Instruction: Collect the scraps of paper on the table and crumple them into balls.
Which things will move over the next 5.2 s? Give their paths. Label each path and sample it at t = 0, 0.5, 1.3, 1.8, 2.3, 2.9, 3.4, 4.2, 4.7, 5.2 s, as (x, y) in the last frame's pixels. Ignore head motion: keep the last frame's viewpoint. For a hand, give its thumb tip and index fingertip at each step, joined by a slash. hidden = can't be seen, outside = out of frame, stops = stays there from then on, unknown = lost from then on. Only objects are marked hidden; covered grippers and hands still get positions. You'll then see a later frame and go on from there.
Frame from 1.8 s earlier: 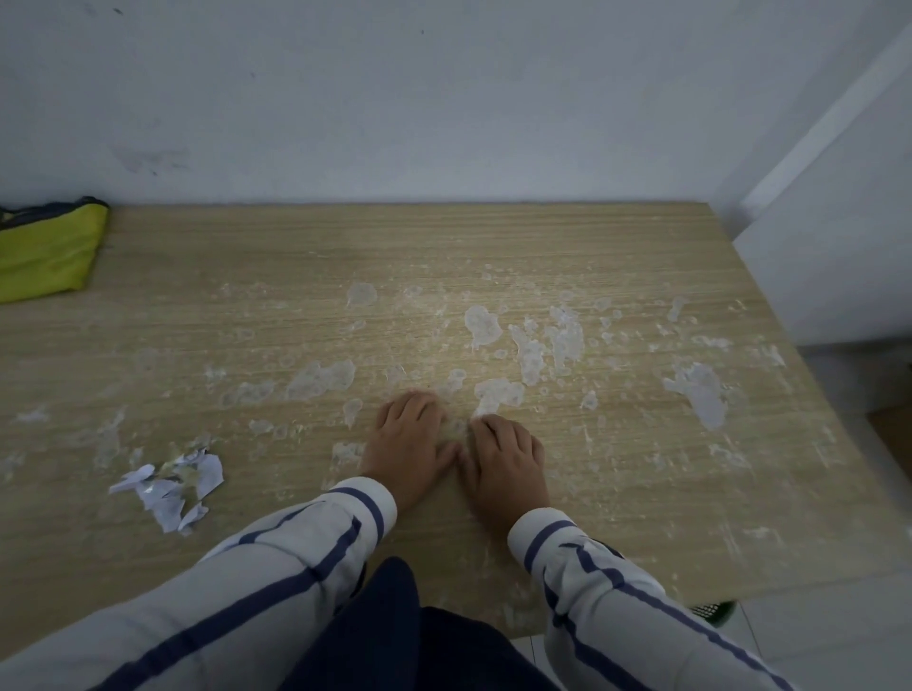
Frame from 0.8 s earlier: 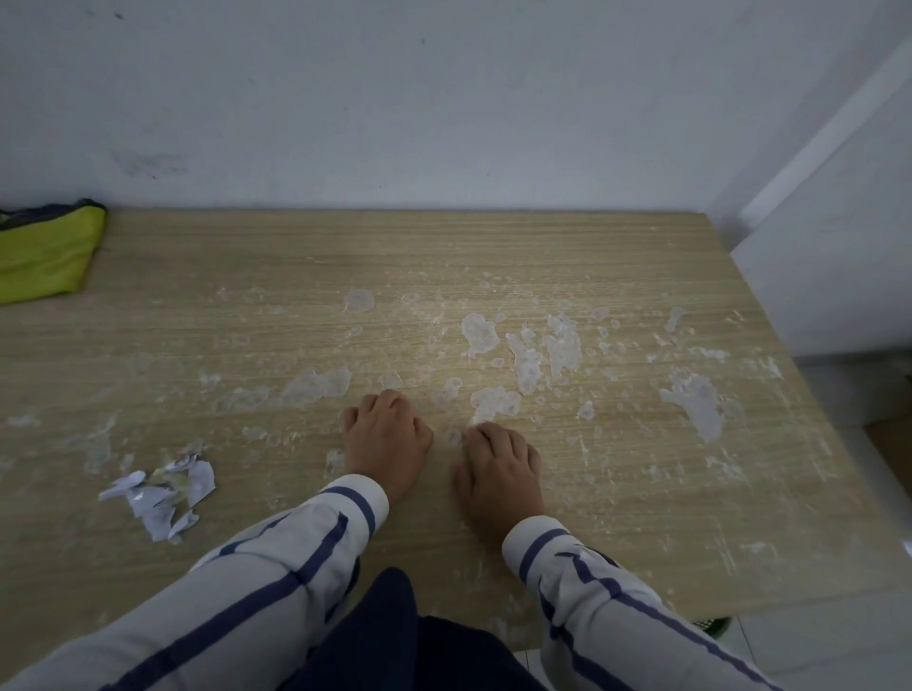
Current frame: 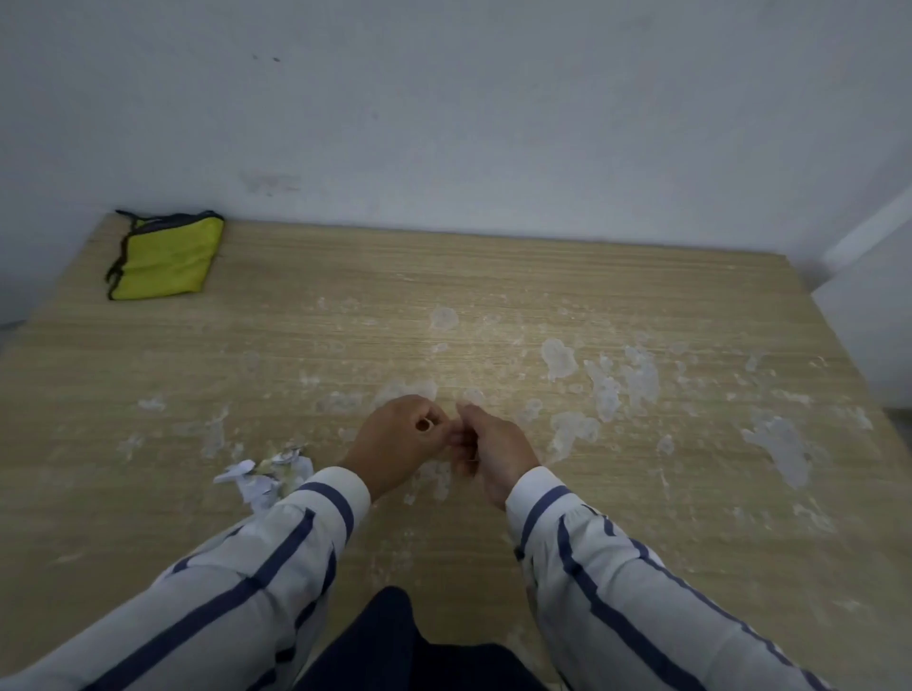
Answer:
white paper scraps: (265, 480) (265, 480) (265, 480) (288, 486) (294, 492) (314, 472) (282, 481) stops
left hand: (448, 421)/(446, 439) (297, 431)/(310, 417) (267, 467)/(282, 467) (281, 464)/(289, 478) (258, 463)/(271, 468) (295, 462)/(302, 454) (423, 499)/(423, 456) (586, 478)/(562, 425) (629, 428)/(607, 389) (626, 428)/(604, 392)
right hand: (457, 407)/(446, 433) (321, 440)/(320, 450) (314, 457)/(316, 477) (302, 465)/(308, 489) (304, 457)/(325, 471) (351, 460)/(356, 472) (443, 469)/(465, 447) (592, 490)/(594, 487) (636, 448)/(629, 448) (646, 413)/(664, 391)

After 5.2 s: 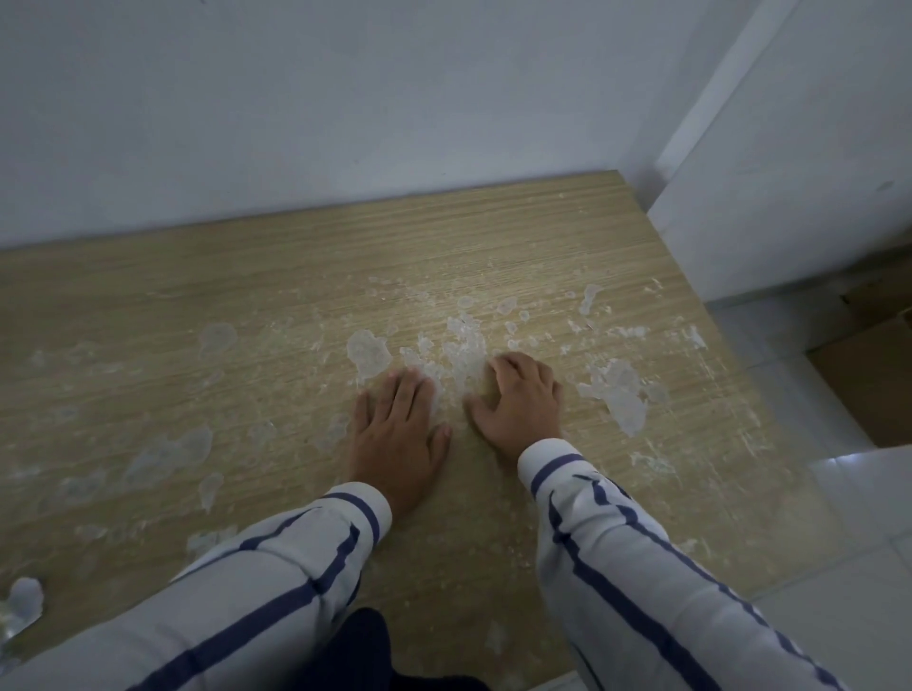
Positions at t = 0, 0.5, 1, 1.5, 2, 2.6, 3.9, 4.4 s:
left hand: (447, 421)/(425, 380) (446, 421)/(424, 379) (445, 422)/(423, 381) (445, 421)/(425, 380) (444, 423)/(422, 386) (445, 422)/(426, 383) outside outside
right hand: (471, 394)/(493, 362) (489, 384)/(498, 371) (509, 373)/(495, 364) (492, 391)/(492, 377) (495, 389)/(496, 391) (504, 363)/(503, 386) (3, 544)/outside outside

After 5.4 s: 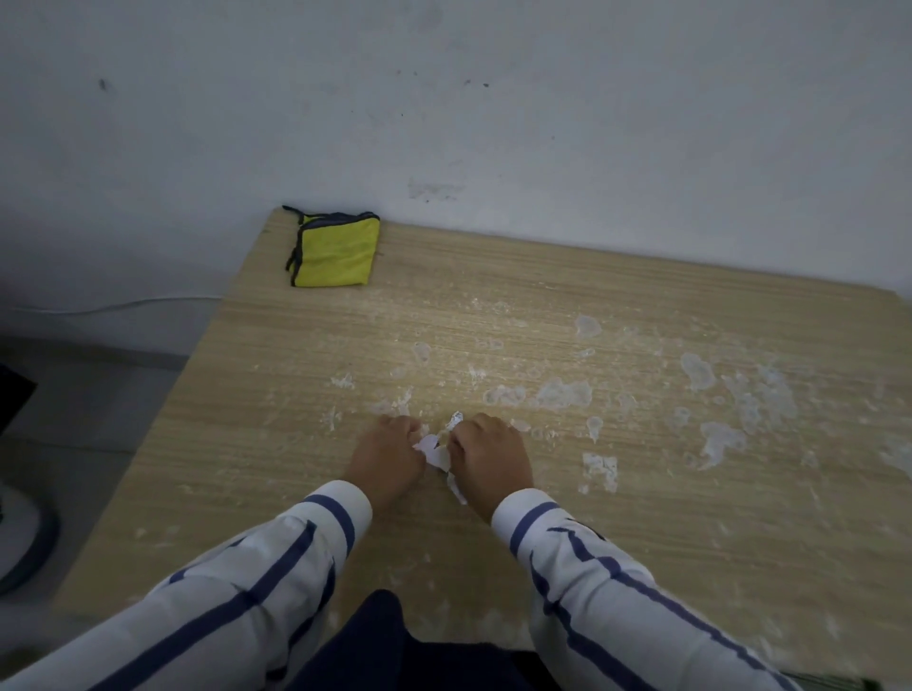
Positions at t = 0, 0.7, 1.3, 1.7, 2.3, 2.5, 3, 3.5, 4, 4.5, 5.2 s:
white paper scraps: (439, 453) (462, 460) (446, 458) (448, 465) (467, 466) (477, 469) (484, 456) (501, 458) (480, 451) (467, 453) (485, 417)
left hand: (420, 443)/(416, 425) (442, 447)/(435, 419) (452, 451)/(451, 429) (450, 459)/(449, 438) (468, 466)/(476, 471) (473, 452)/(473, 447) (482, 452)/(481, 425) (498, 470)/(479, 441) (476, 450)/(472, 424) (459, 444)/(461, 460) (480, 429)/(480, 424)
right hand: (458, 441)/(461, 453) (469, 462)/(471, 426) (444, 471)/(451, 427) (459, 465)/(458, 464) (470, 442)/(463, 448) (469, 456)/(458, 438) (502, 438)/(495, 445) (523, 447)/(520, 463) (483, 466)/(489, 420) (473, 453)/(467, 442) (477, 418)/(471, 422)

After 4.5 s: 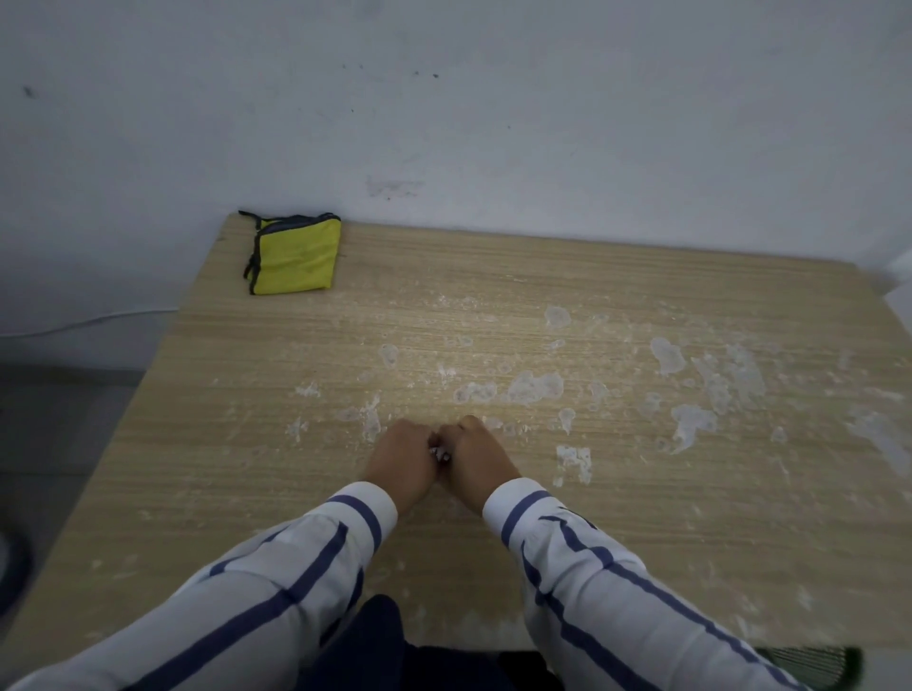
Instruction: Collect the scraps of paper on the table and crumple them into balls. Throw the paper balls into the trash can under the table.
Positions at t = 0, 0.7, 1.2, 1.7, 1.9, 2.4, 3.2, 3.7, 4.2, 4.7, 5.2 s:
white paper scraps: (440, 454) (456, 416) (520, 424) (585, 431) (661, 426) (821, 458) outside outside outside (852, 654) (852, 654)
left hand: (429, 447)/(433, 463) (448, 430)/(448, 425) (486, 431)/(481, 462) (594, 424)/(594, 439) (682, 417)/(685, 431) (856, 453)/(865, 469) outside outside outside outside outside
right hand: (445, 454)/(439, 443) (445, 419)/(441, 424) (485, 452)/(478, 456) (586, 442)/(574, 448) (673, 437)/(676, 448) (853, 466)/(826, 464) outside outside outside outside outside

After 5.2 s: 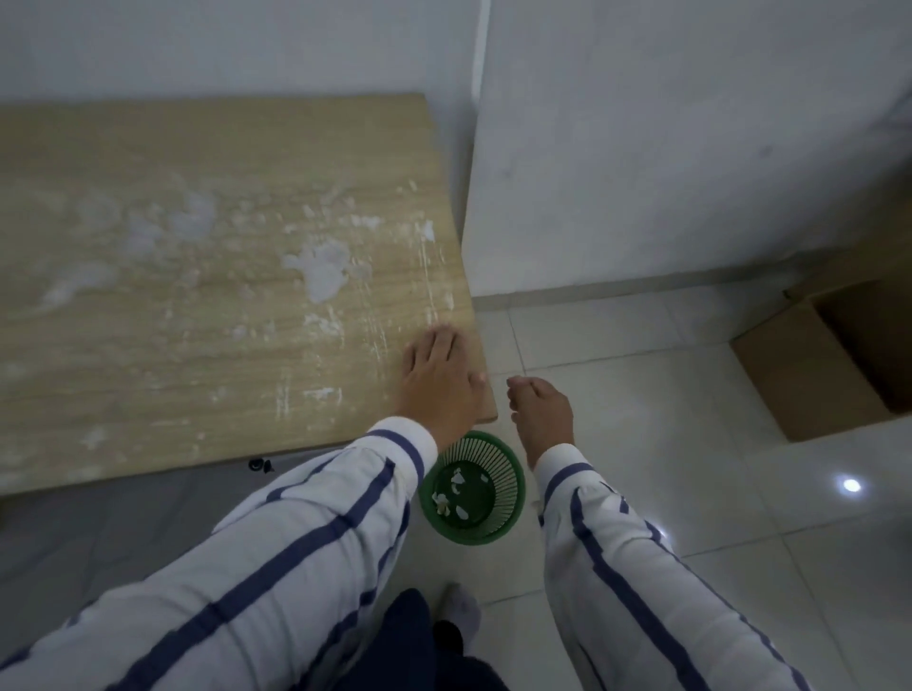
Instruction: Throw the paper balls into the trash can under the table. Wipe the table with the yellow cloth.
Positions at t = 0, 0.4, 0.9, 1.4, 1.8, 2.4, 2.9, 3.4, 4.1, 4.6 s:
left hand: (478, 368)/(460, 328) (386, 315)/(363, 276) outside outside outside outside outside outside outside outside
right hand: (512, 383)/(500, 391) (396, 311)/(397, 346) (22, 207)/(35, 204) outside outside outside outside outside outside outside

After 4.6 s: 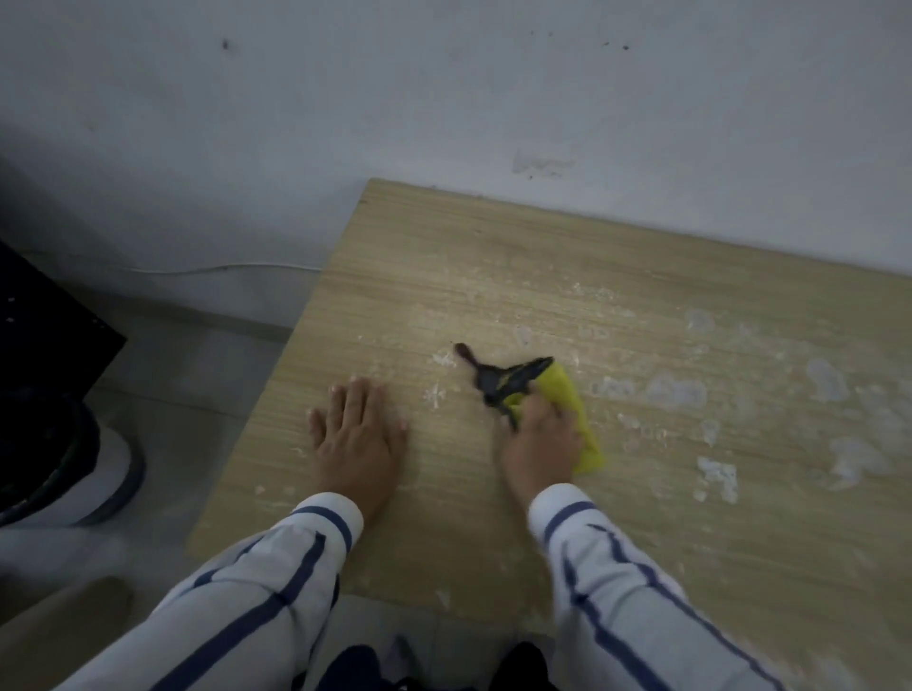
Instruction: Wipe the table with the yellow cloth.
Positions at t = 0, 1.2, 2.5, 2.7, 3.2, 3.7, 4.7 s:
yellow cloth with dark trim: (543, 409) (395, 395) (355, 483) (350, 469) (362, 475) (391, 495) (472, 427)
left hand: (401, 414)/(374, 377) (306, 435)/(291, 394) (375, 469)/(366, 418) (415, 497)/(395, 453) (399, 499)/(394, 481) (417, 516)/(413, 492) (486, 443)/(481, 434)
right hand: (512, 421)/(531, 394) (389, 412)/(365, 386) (450, 434)/(458, 411) (441, 443)/(453, 415) (441, 445)/(453, 417) (441, 444)/(453, 420) (540, 406)/(536, 383)

